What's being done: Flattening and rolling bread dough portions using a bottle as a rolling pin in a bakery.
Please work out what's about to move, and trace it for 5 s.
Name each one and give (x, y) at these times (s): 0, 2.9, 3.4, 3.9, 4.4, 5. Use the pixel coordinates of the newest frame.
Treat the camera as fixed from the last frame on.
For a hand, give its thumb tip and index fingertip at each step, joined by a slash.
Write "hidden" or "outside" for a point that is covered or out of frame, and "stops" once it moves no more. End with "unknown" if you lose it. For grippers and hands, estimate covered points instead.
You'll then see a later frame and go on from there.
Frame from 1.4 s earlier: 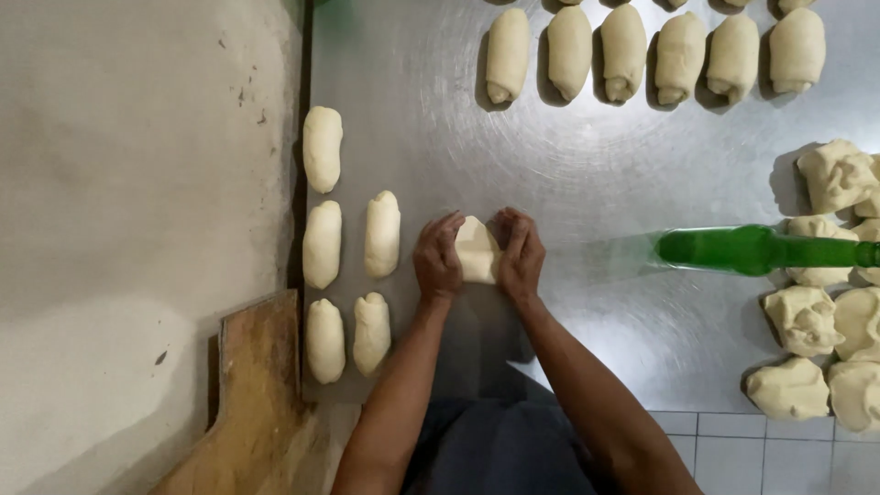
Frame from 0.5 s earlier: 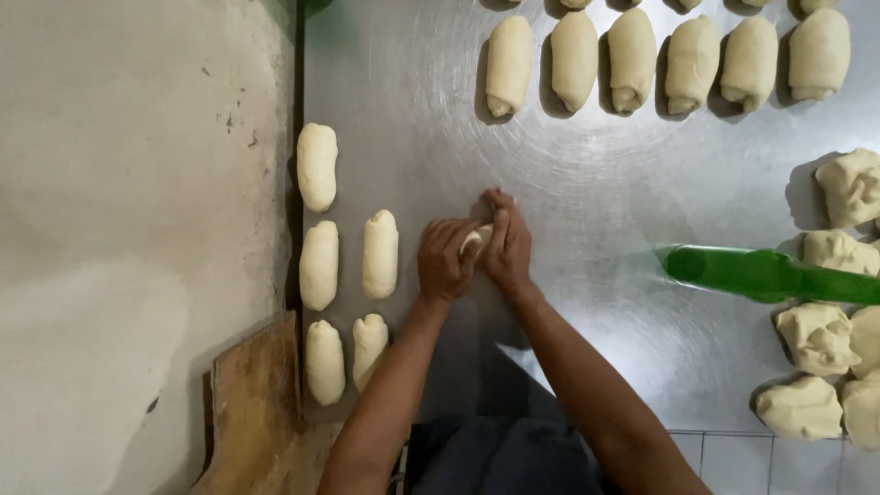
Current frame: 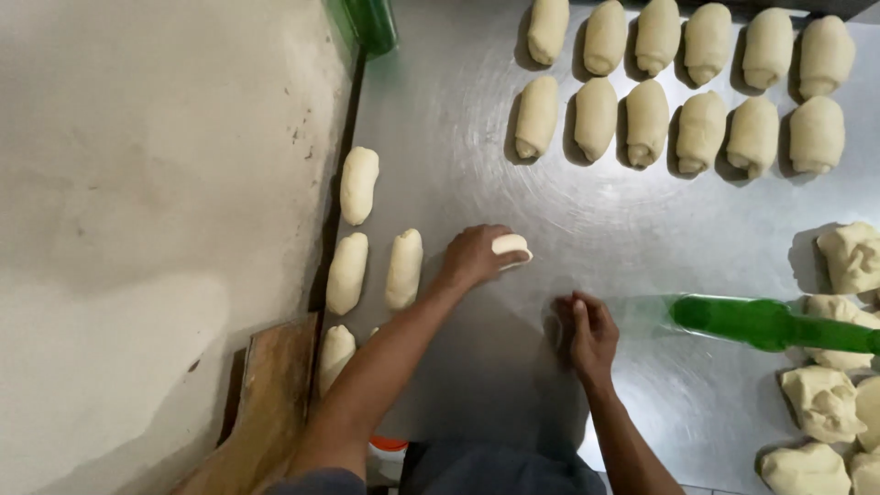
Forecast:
pale dough portion: (509, 249) hidden (408, 188) stops
pale dough portion: hidden outside (785, 469) (657, 409) (665, 385) (675, 384)
green glass bottle: (763, 325) hidden (620, 448) (635, 452) (731, 432) (747, 340)
right hand: (579, 303)/(574, 296) outside (803, 461)/(783, 425) (642, 416)/(659, 379) (693, 415)/(694, 390) (707, 348)/(709, 330)

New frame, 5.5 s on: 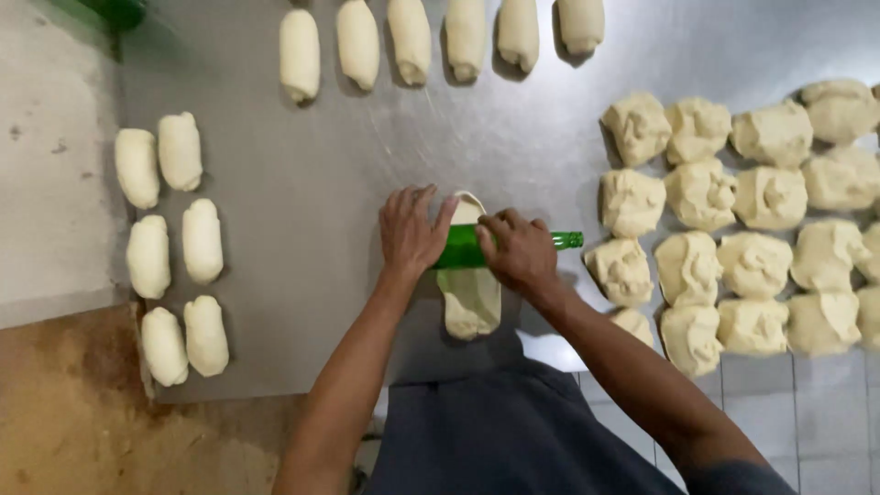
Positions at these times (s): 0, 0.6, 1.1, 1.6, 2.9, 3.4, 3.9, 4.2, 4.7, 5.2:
pale dough portion: outside outside outside outside outside outside outside (548, 380) (388, 328) (379, 297)
green glass bottle: (478, 245) (489, 364) (491, 203) (489, 248) hidden hidden hidden (369, 433) (314, 394) (399, 326)
left hand: (455, 214)/(435, 203) (465, 378)/(456, 349) (468, 169)/(456, 163) (450, 188)/(435, 185) unknown
right hand: (479, 240)/(482, 227) (488, 387)/(492, 336) (489, 195)/(491, 183) (479, 226)/(486, 229) outside outside outside (576, 345)/(546, 324) (376, 355)/(384, 312) (400, 320)/(393, 297)

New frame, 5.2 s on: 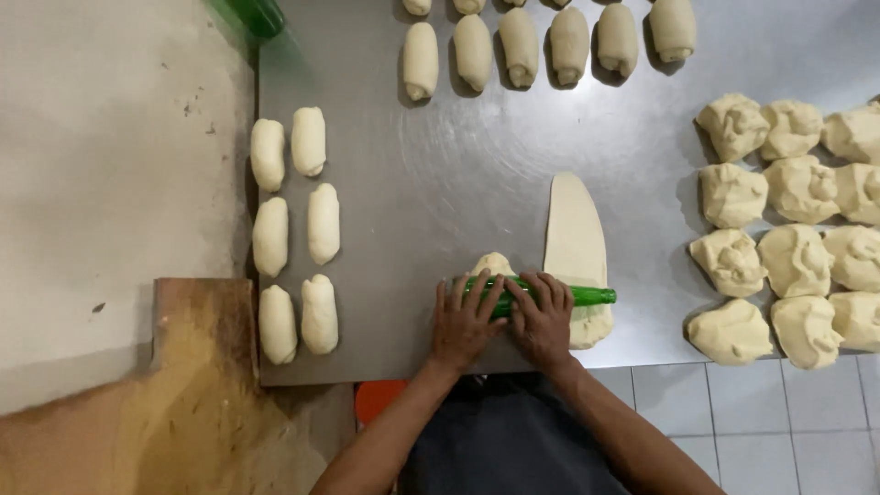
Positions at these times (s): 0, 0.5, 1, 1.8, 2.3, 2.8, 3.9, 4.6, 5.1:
pale dough portion: (577, 258) (577, 258) (577, 258) (577, 258) (577, 258) (574, 230) (582, 250) (581, 221) (577, 199)
pale dough portion: (492, 272) (496, 275) (487, 251) (488, 254) (495, 272) (493, 260) stops
green glass bottle: (520, 296) (515, 228) (503, 160) (511, 333) (535, 151) (684, 142) (720, 148) stops
left hand: (505, 317)/(500, 275) (497, 210)/(481, 205) (476, 145)/(454, 156) (484, 350)/(483, 324) (521, 181)/(501, 148) (586, 250)/(572, 199) (590, 333)/(579, 306) (599, 268)/(580, 237) (579, 205)/(568, 190)
right hand: (512, 295)/(508, 271) (512, 213)/(517, 209) (495, 138)/(500, 147) (517, 363)/(512, 312) (531, 139)/(542, 110) (644, 161)/(681, 131) (591, 333)/(584, 311) (600, 260)/(598, 239) (600, 205)/(592, 193)

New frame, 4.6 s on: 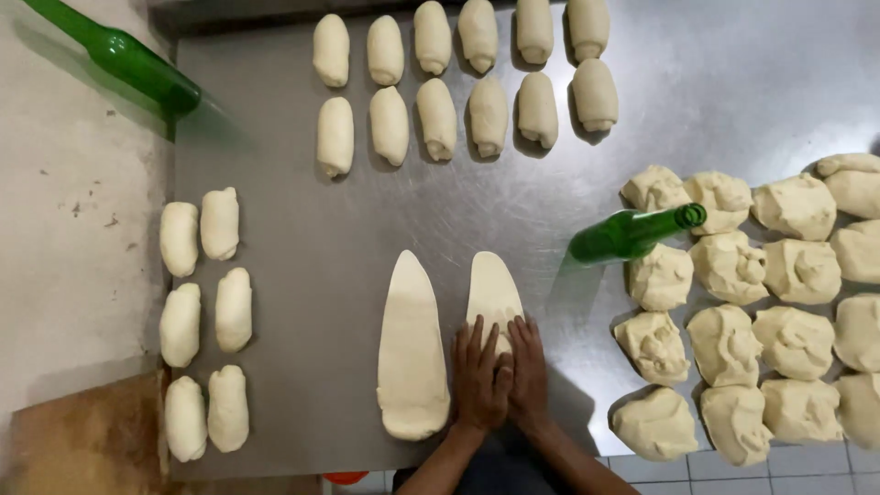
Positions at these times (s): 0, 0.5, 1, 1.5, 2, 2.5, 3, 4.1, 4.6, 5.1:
pale dough portion: (494, 302) (489, 278) (490, 252) (499, 236) (438, 268) (184, 88) (229, 128) stops
pale dough portion: (411, 349) (411, 349) (411, 349) (411, 349) (411, 349) (411, 349) (411, 349) (413, 290) (418, 276) (420, 259)
left hand: (507, 357)/(493, 319) (487, 290)/(481, 269) (476, 239)/(476, 228) (516, 260)/(498, 220) (419, 244)/(445, 247) (218, 98)/(164, 80) (358, 256)/(328, 213) (404, 308)/(403, 280) (397, 271)/(400, 252) (390, 240)/(396, 229)
right hand: (515, 342)/(515, 318) (515, 284)/(510, 269) (524, 234)/(512, 223) (546, 219)/(533, 210) (530, 277)/(528, 266) (505, 283)/(506, 266) (490, 286)/(498, 270) (436, 303)/(434, 285) (435, 260)/(431, 244) (428, 233)/(424, 221)

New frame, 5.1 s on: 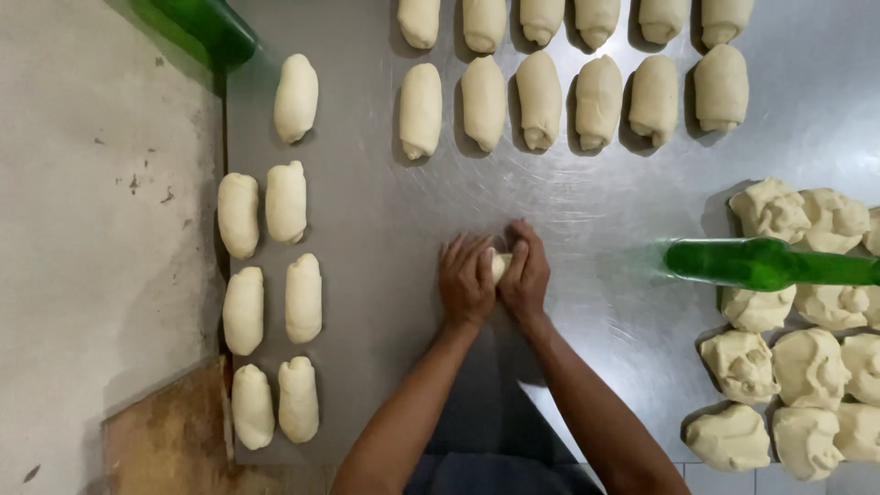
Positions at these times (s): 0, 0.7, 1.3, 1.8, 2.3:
pale dough portion: (500, 268) (493, 247) (259, 101) (256, 135) hidden
green glass bottle: (206, 28) (206, 28) (206, 28) (182, 4) hidden
left hand: (486, 254)/(487, 239) (491, 243)/(487, 222) (278, 105)/(234, 88) (236, 33)/(165, 45) unknown
right hand: (522, 246)/(515, 230) (550, 273)/(549, 263) (538, 270)/(545, 260) stops

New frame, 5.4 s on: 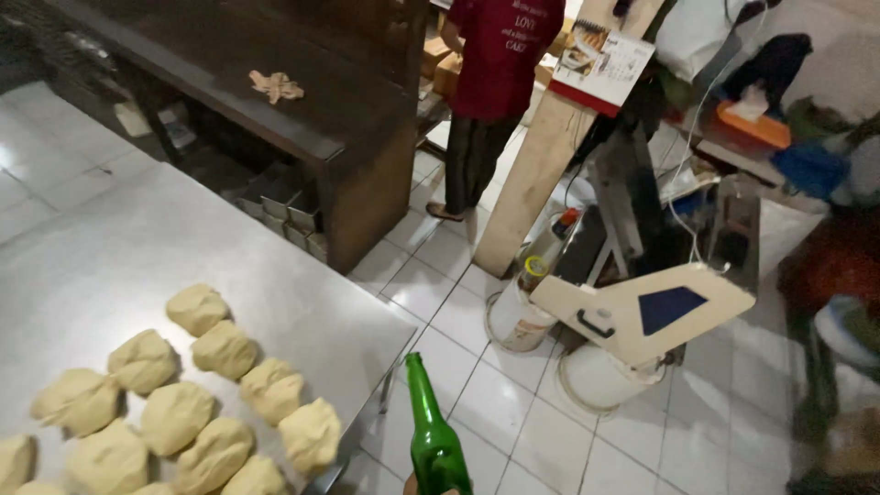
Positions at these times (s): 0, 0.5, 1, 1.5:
green glass bottle: hidden (509, 257) (402, 221) (272, 167)

